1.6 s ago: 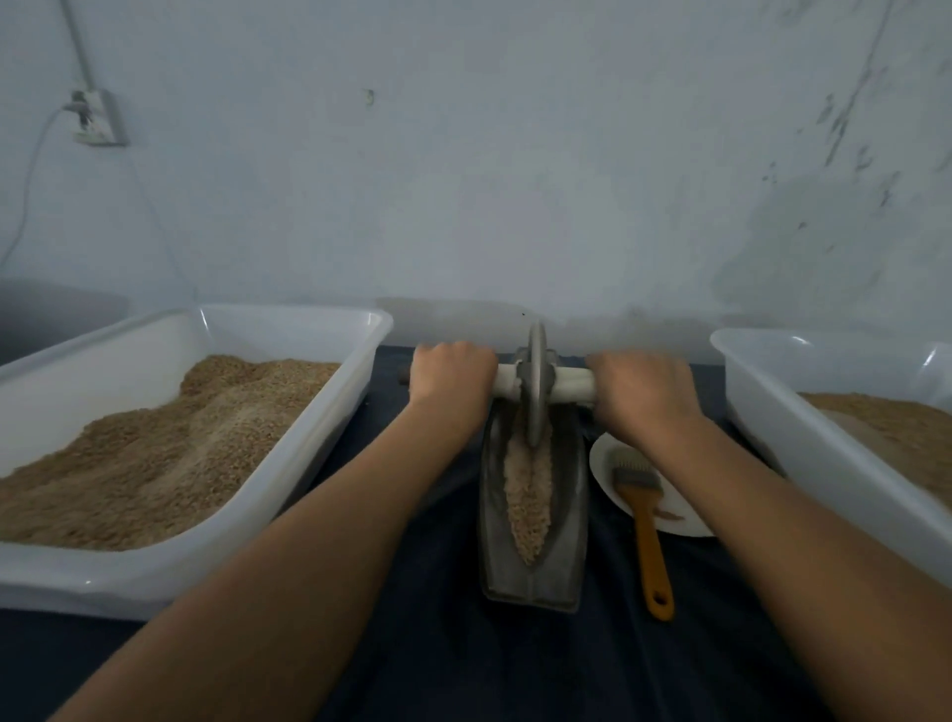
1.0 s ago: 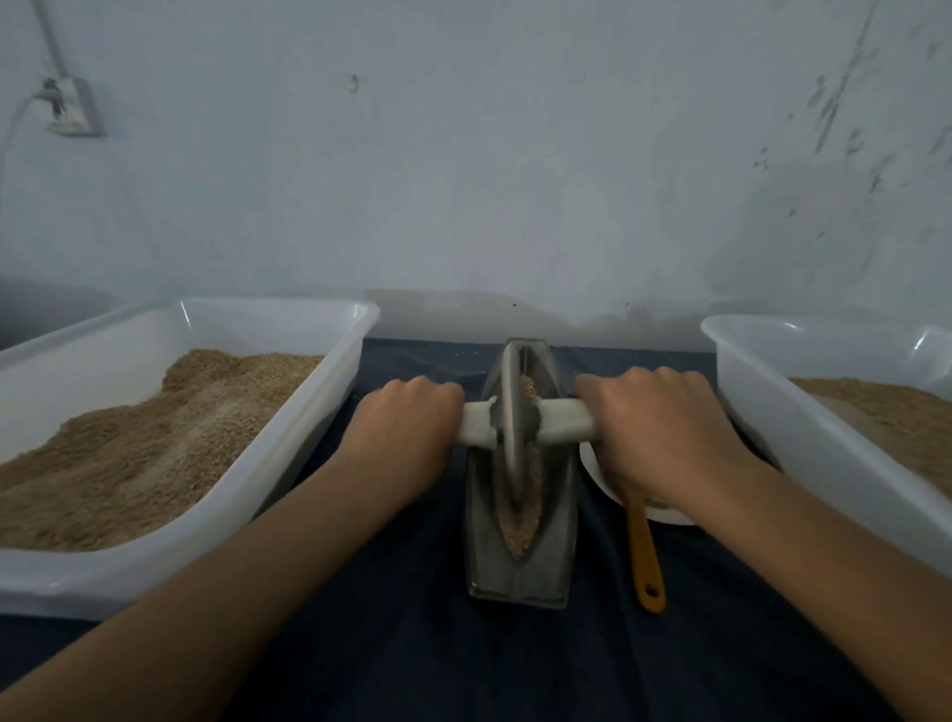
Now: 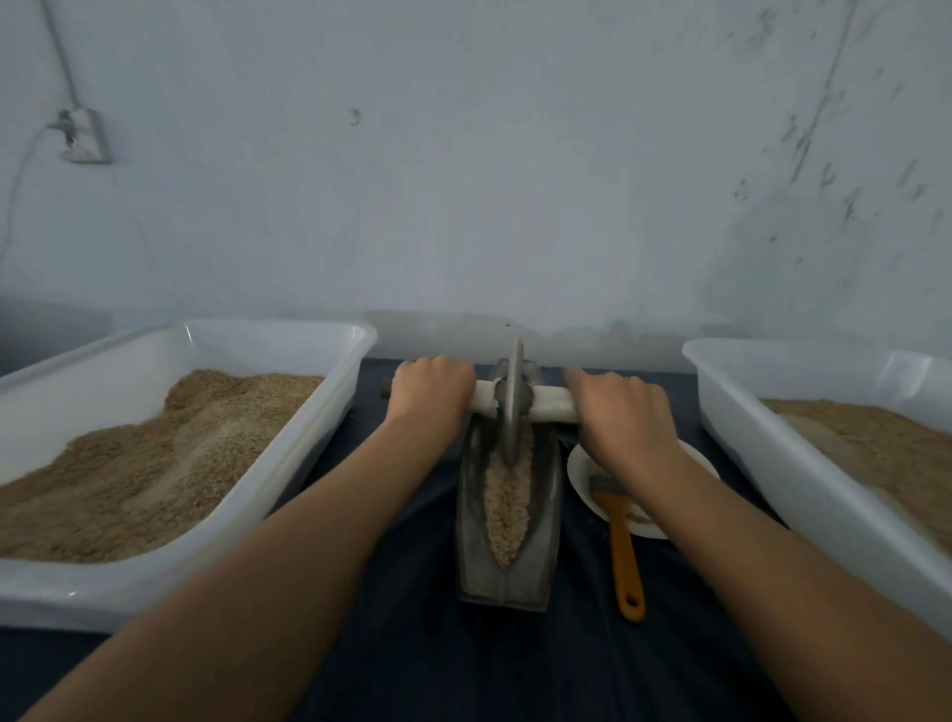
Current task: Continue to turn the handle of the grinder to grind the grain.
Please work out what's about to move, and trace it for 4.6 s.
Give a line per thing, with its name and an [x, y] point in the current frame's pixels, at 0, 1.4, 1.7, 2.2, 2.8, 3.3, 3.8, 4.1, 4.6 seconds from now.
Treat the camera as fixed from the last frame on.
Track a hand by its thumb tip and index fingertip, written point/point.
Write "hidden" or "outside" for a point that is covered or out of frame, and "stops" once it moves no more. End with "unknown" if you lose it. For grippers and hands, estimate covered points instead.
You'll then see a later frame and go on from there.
metal grinding wheel with white handles: [515, 399] [508, 395] [510, 430] [509, 398] [508, 424] [524, 463] [511, 433] [500, 452] [505, 458]
left hand: [447, 390]/[453, 388] [449, 400]/[460, 388] [436, 432]/[450, 413] [452, 397]/[459, 387] [454, 428]/[456, 411] [440, 461]/[450, 443] [444, 439]/[446, 428] [434, 467]/[434, 453] [434, 467]/[437, 456]
right hand: [584, 420]/[581, 391] [569, 409]/[571, 389] [582, 439]/[581, 421] [568, 417]/[569, 393] [577, 438]/[576, 425] [589, 493]/[602, 480] [582, 447]/[583, 438] [591, 456]/[595, 450] [593, 471]/[599, 464]

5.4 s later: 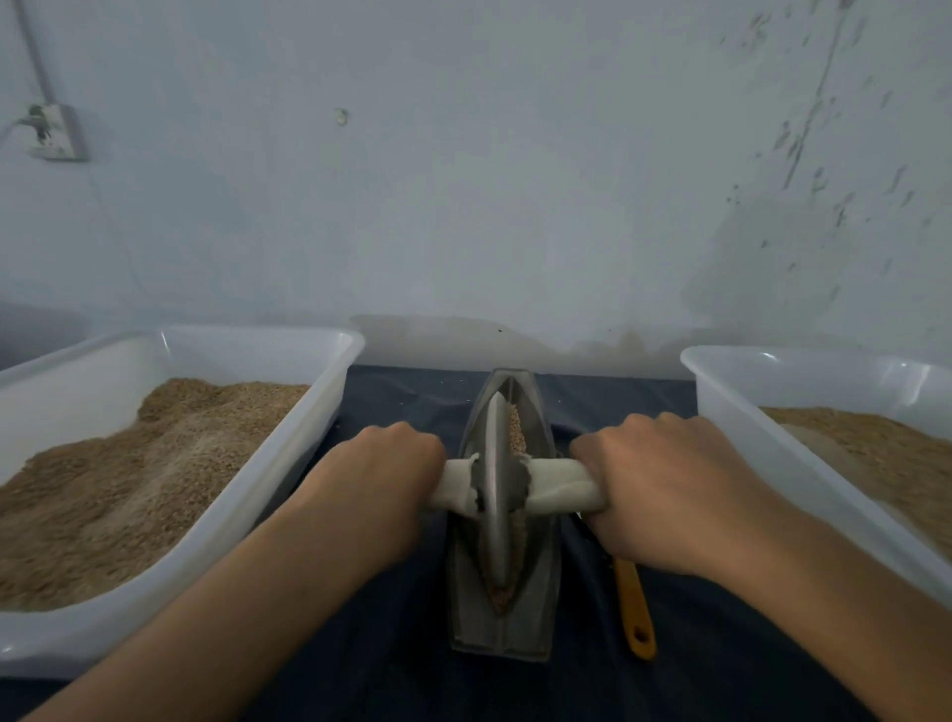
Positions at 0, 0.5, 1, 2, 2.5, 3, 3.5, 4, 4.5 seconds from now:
metal grinding wheel with white handles: [498, 484] [510, 441] [507, 432] [509, 472] [507, 425] [504, 451] [500, 484] [508, 437] [507, 432]
left hand: [414, 503]/[429, 487] [436, 444]/[444, 427] [433, 429]/[444, 417] [421, 472]/[436, 455] [439, 427]/[447, 411] [428, 456]/[436, 442] [421, 493]/[432, 468] [435, 441]/[449, 419] [438, 439]/[446, 419]
right hand: [587, 497]/[604, 486] [582, 459]/[576, 447] [574, 451]/[575, 440] [584, 485]/[587, 474] [570, 445]/[568, 425] [584, 462]/[571, 450] [592, 500]/[595, 485] [582, 453]/[572, 437] [574, 445]/[571, 430]

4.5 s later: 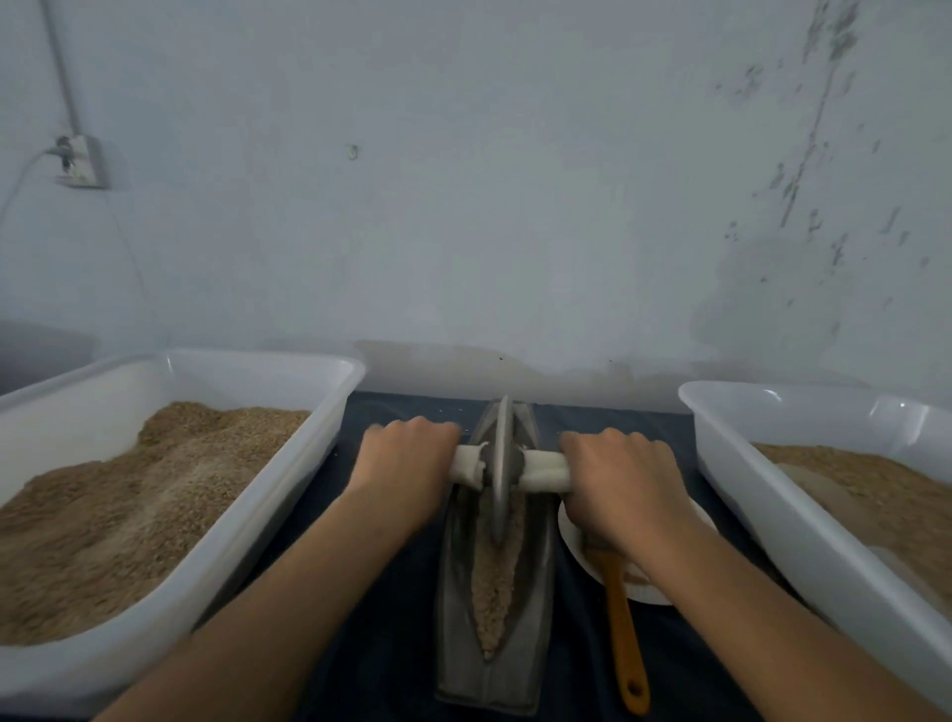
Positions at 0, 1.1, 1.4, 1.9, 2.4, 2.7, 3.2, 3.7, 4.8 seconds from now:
metal grinding wheel with white handles: [503, 466] [502, 513] [499, 474] [498, 518] [507, 498] [505, 505] [494, 518] [509, 469] [494, 498]
left hand: [434, 471]/[443, 452] [421, 510]/[429, 502] [429, 480]/[442, 465] [407, 514]/[434, 494] [423, 494]/[443, 468] [428, 492]/[443, 473] [425, 510]/[437, 493] [444, 467]/[453, 442] [421, 501]/[432, 486]
right hand: [570, 481]/[567, 466] [584, 536]/[584, 518] [574, 492]/[571, 476] [571, 539]/[579, 517] [573, 512]/[573, 500] [573, 525]/[572, 505] [571, 534]/[578, 511] [570, 488]/[565, 471] [572, 506]/[574, 492]

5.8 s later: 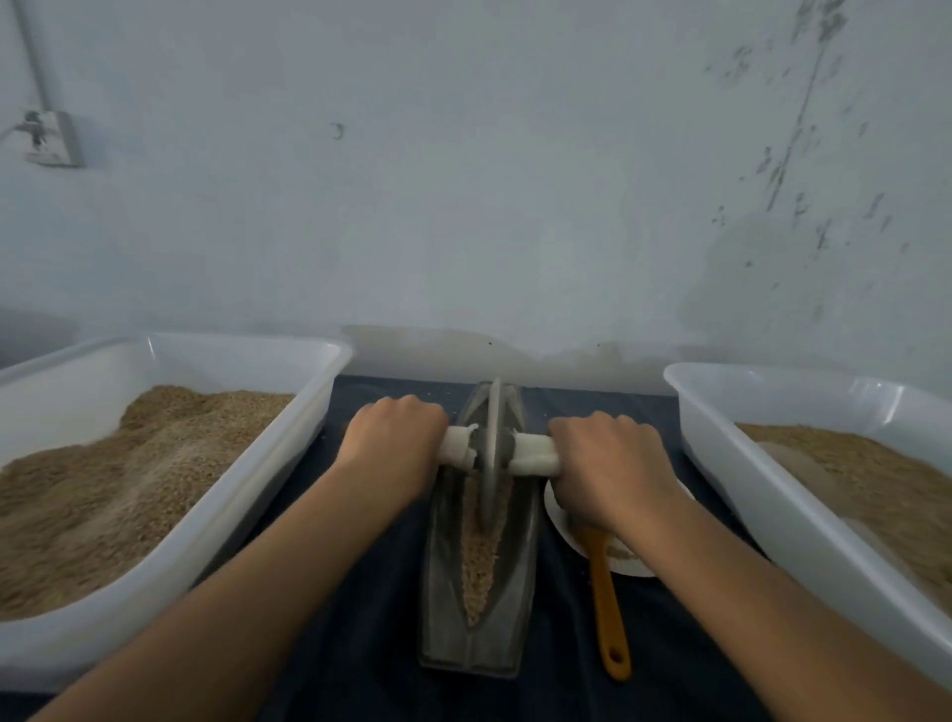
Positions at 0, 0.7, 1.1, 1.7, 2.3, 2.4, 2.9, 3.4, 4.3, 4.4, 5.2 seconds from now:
metal grinding wheel with white handles: [492, 450] [493, 462] [488, 435] [478, 462] [475, 470] [492, 438] [467, 497] [495, 466] [479, 475] [489, 445] [483, 448]
left hand: [419, 446]/[428, 434] [413, 465]/[422, 449] [418, 438]/[429, 421] [409, 478]/[415, 468] [404, 488]/[414, 475] [426, 441]/[430, 421] [383, 518]/[383, 507] [406, 470]/[414, 464] [410, 492]/[411, 480] [425, 451]/[427, 440] [416, 451]/[425, 441]
right hand: [556, 468]/[554, 452] [561, 479]/[562, 467] [557, 452]/[559, 435] [562, 476]/[558, 461] [562, 487]/[570, 478] [554, 459]/[558, 448] [578, 515]/[582, 501] [566, 481]/[566, 472] [559, 481]/[565, 473] [554, 462]/[552, 448] [554, 461]/[560, 450]

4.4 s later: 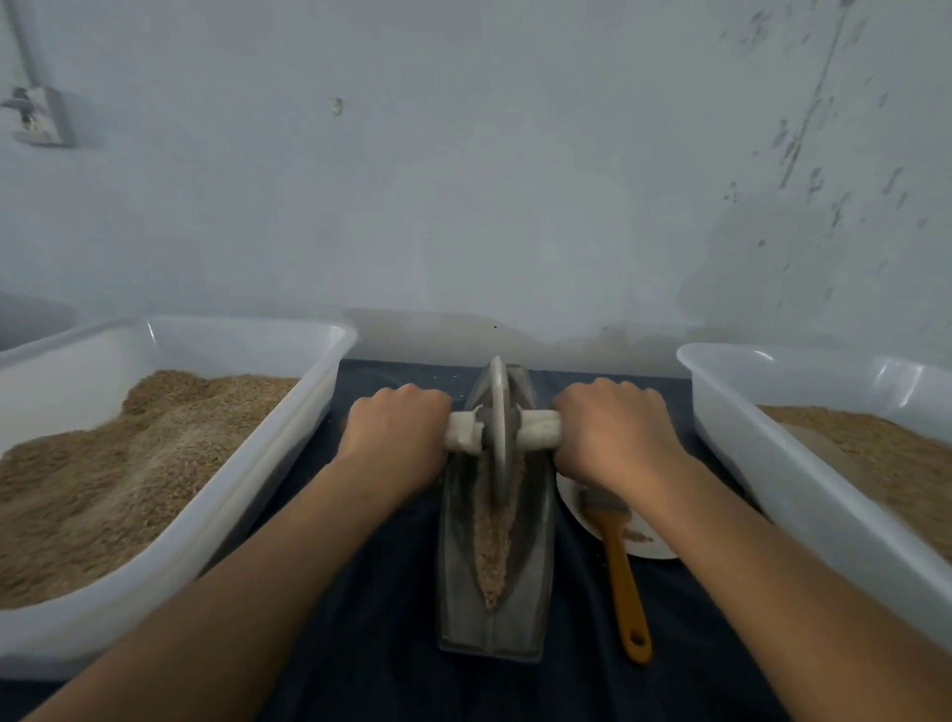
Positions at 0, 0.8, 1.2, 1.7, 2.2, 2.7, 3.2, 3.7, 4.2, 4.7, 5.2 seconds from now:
metal grinding wheel with white handles: [500, 429] [494, 431] [498, 430] [489, 477] [496, 424] [498, 416] [499, 472] [494, 461] [499, 420] [494, 435] [500, 471]
left hand: [435, 435]/[437, 423] [426, 435]/[435, 425] [423, 432]/[437, 420] [407, 481]/[423, 469] [431, 430]/[439, 418] [430, 422]/[439, 410] [410, 471]/[419, 464] [420, 462]/[425, 457] [429, 417]/[434, 419] [425, 436]/[431, 440] [406, 471]/[414, 475]
right hand: [566, 445]/[564, 431] [566, 444]/[573, 433] [566, 447]/[569, 431] [586, 499]/[589, 488] [568, 439]/[567, 424] [567, 434]/[571, 421] [582, 491]/[588, 480] [575, 477]/[581, 464] [565, 429]/[564, 417] [572, 436]/[570, 430] [585, 495]/[593, 476]

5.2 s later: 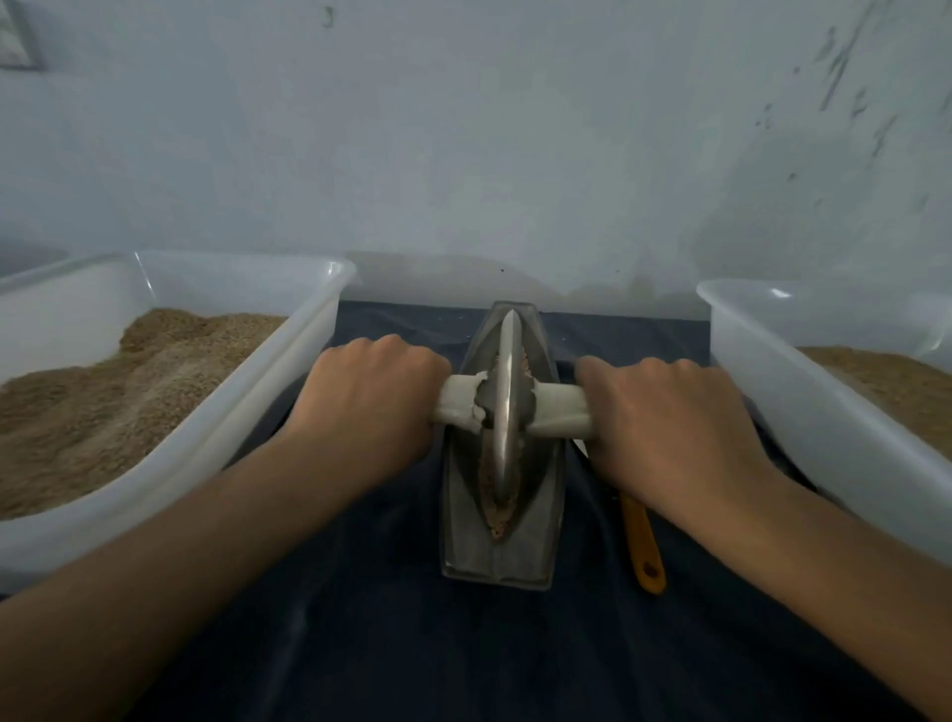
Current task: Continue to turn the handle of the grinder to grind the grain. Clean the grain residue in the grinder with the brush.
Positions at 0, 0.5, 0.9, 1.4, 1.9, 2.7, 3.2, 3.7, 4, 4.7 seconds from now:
metal grinding wheel with white handles: [507, 403] [507, 387] [509, 363] [503, 414] [505, 365] [479, 333] [462, 313] [442, 300] [446, 301] [461, 305]
orange-handled brush: [637, 523] [637, 523] [637, 523] [637, 523] [637, 523] [625, 486] [605, 286] [535, 317] [552, 337] [550, 338]
left hand: [410, 404]/[418, 406] [432, 381]/[435, 381] [424, 363]/[434, 358] [403, 427]/[416, 405] [427, 378]/[426, 369] [435, 385]/[433, 385] [436, 377]/[437, 375] [427, 374]/[426, 373] [428, 372]/[426, 375] [437, 372]/[440, 369]
right hand: [595, 429]/[605, 410] [595, 396]/[595, 388] [583, 373]/[580, 362] [594, 451]/[602, 421] [584, 388]/[584, 358] [641, 520]/[621, 510] [611, 283]/[612, 281] [549, 285]/[550, 310] [564, 297]/[582, 340] [564, 296]/[581, 339]

